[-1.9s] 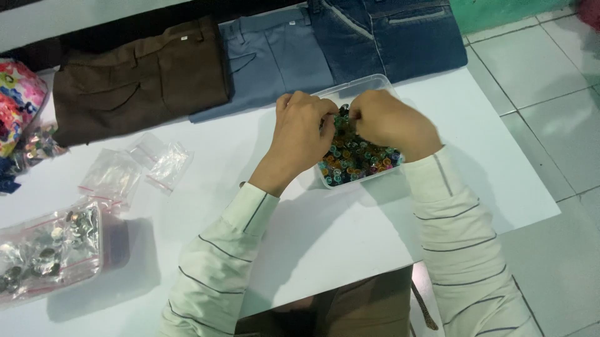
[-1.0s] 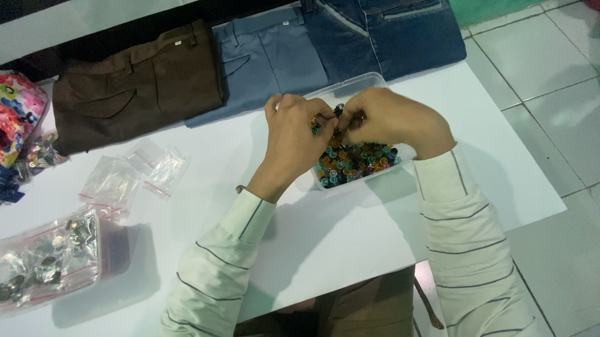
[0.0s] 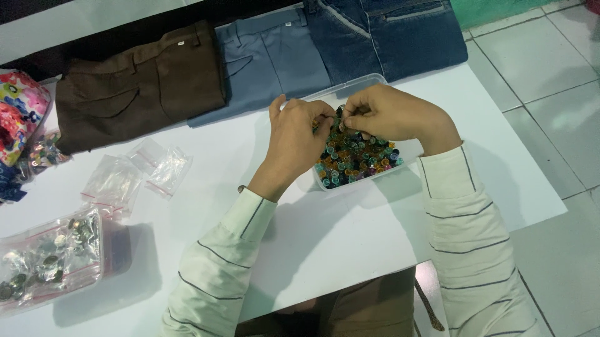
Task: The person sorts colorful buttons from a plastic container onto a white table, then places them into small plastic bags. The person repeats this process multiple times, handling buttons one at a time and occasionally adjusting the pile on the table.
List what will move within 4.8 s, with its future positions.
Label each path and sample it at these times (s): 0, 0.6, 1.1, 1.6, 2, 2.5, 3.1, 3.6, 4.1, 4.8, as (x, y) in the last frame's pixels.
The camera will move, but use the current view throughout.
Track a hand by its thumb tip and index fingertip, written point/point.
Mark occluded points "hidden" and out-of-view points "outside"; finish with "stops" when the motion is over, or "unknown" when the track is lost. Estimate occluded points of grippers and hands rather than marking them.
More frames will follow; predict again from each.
dark round button: hidden hidden (330, 113) (289, 118) (237, 156) (246, 179) hidden hidden hidden hidden
dark round button: hidden hidden (336, 111) (298, 112) (247, 168) (253, 176) (251, 178) (250, 186) hidden hidden
left hand: (325, 124)/(333, 120) (326, 131)/(332, 130) (323, 119)/(331, 115) (282, 122)/(289, 114) (228, 160)/(234, 154) (237, 182)/(244, 176) (239, 188)/(241, 175) (231, 198)/(235, 183) (233, 187)/(237, 178) (316, 112)/(326, 102)
right hand: (350, 124)/(346, 128) (357, 121)/(360, 129) (345, 106)/(340, 116) (302, 112)/(298, 116) (243, 171)/(241, 172) (252, 177)/(252, 177) (251, 195)/(244, 180) (246, 198)/(236, 184) (248, 197)/(233, 176) (350, 114)/(353, 117)

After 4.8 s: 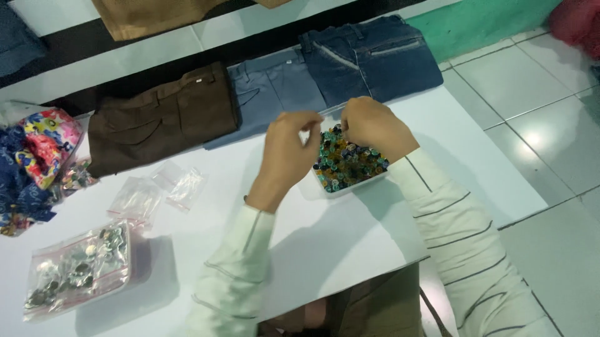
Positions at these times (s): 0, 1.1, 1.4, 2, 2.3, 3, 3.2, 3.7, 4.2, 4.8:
left hand: (316, 128)/(324, 119) (332, 129)/(336, 119) (330, 129)/(338, 122) (326, 131)/(333, 125) stops
right hand: (346, 132)/(349, 135) (345, 124)/(344, 128) (346, 122)/(343, 126) (356, 135)/(344, 132) (349, 131)/(341, 127) (348, 140)/(340, 136) (350, 131)/(340, 129) (351, 143)/(344, 142) (354, 142)/(349, 138) (349, 135)/(346, 134)

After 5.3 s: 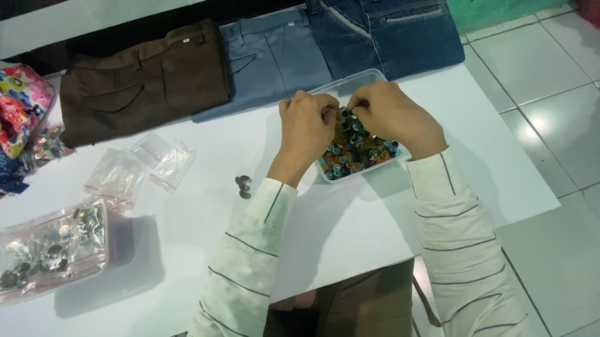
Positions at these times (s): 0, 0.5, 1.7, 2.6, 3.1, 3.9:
dark round button: hidden hidden (261, 135) (235, 172) (231, 174) (235, 164)
dark round button: hidden hidden (266, 134) (239, 172) (240, 168) (241, 164)
left hand: (329, 113)/(337, 107) (329, 114)/(336, 108) (257, 140)/(261, 132) (229, 173)/(235, 165) (236, 183)/(234, 167) (247, 194)/(232, 156)
right hand: (356, 108)/(352, 109) (357, 117)/(355, 121) (271, 133)/(266, 136) (246, 169)/(245, 168) (247, 187)/(240, 168) (248, 203)/(230, 159)

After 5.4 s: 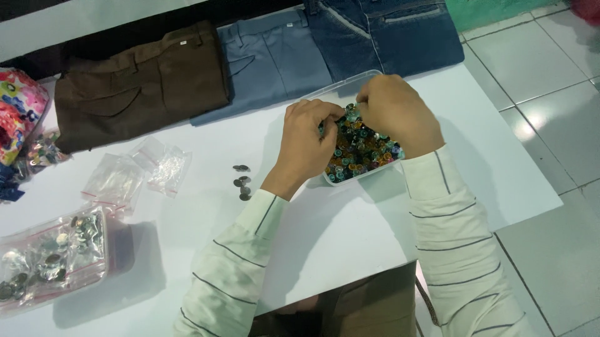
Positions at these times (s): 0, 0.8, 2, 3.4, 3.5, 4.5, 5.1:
left hand: (331, 120)/(344, 116) (329, 122)/(346, 118) (310, 106)/(329, 98) (313, 108)/(333, 102) (314, 108)/(332, 101) (316, 112)/(335, 106) (322, 113)/(339, 107)
right hand: (366, 102)/(363, 117) (359, 120)/(347, 115) (356, 129)/(341, 115) (353, 113)/(344, 112) (352, 113)/(346, 116) (350, 112)/(342, 108) (354, 110)/(347, 105)

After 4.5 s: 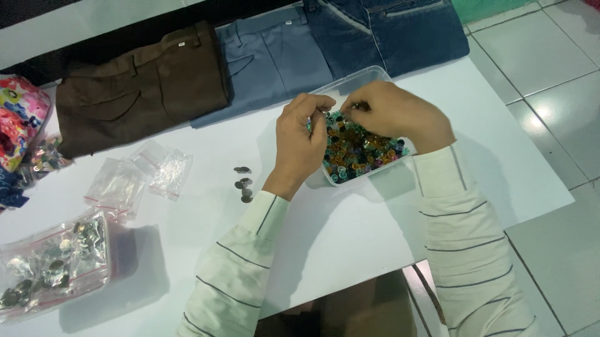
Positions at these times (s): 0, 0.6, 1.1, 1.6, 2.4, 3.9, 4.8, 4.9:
left hand: (315, 112)/(334, 105) (321, 113)/(338, 106) (328, 111)/(338, 100) (342, 117)/(347, 112) (334, 110)/(335, 109) (331, 109)/(334, 105) stops
right hand: (350, 111)/(342, 106) (354, 109)/(347, 104) (347, 110)/(341, 111) (353, 118)/(355, 122) (359, 106)/(344, 103) (358, 133)/(354, 128) (364, 137)/(372, 136) (358, 144)/(362, 132)

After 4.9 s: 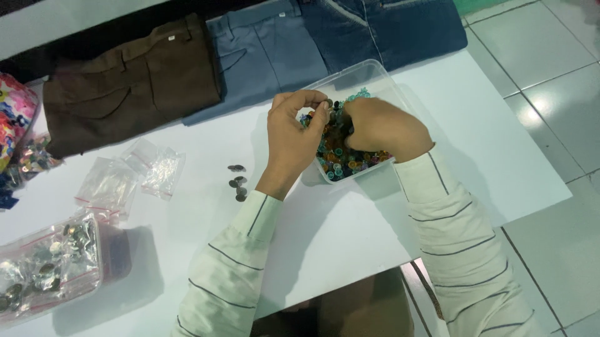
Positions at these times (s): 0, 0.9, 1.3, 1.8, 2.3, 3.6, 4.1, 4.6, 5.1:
dark round button: (329, 103) (330, 104) (329, 104) (327, 106) (329, 106) (237, 207) (241, 210) stops
dark round button: hidden hidden hidden hidden (337, 111) (253, 196) (250, 205) stops
left hand: (323, 104)/(327, 102) (325, 105)/(327, 103) (325, 106)/(327, 102) (322, 106)/(325, 103) (325, 105)/(328, 103) (233, 212)/(234, 211) (233, 209)/(231, 208) (232, 207)/(235, 200) (226, 210)/(226, 183)
right hand: (353, 140)/(357, 128) (339, 142)/(338, 117) (357, 100)/(348, 94) (340, 129)/(337, 127) (345, 108)/(336, 107) (254, 196)/(251, 195) (249, 199)/(245, 193) (252, 194)/(243, 191) (254, 204)/(238, 179)

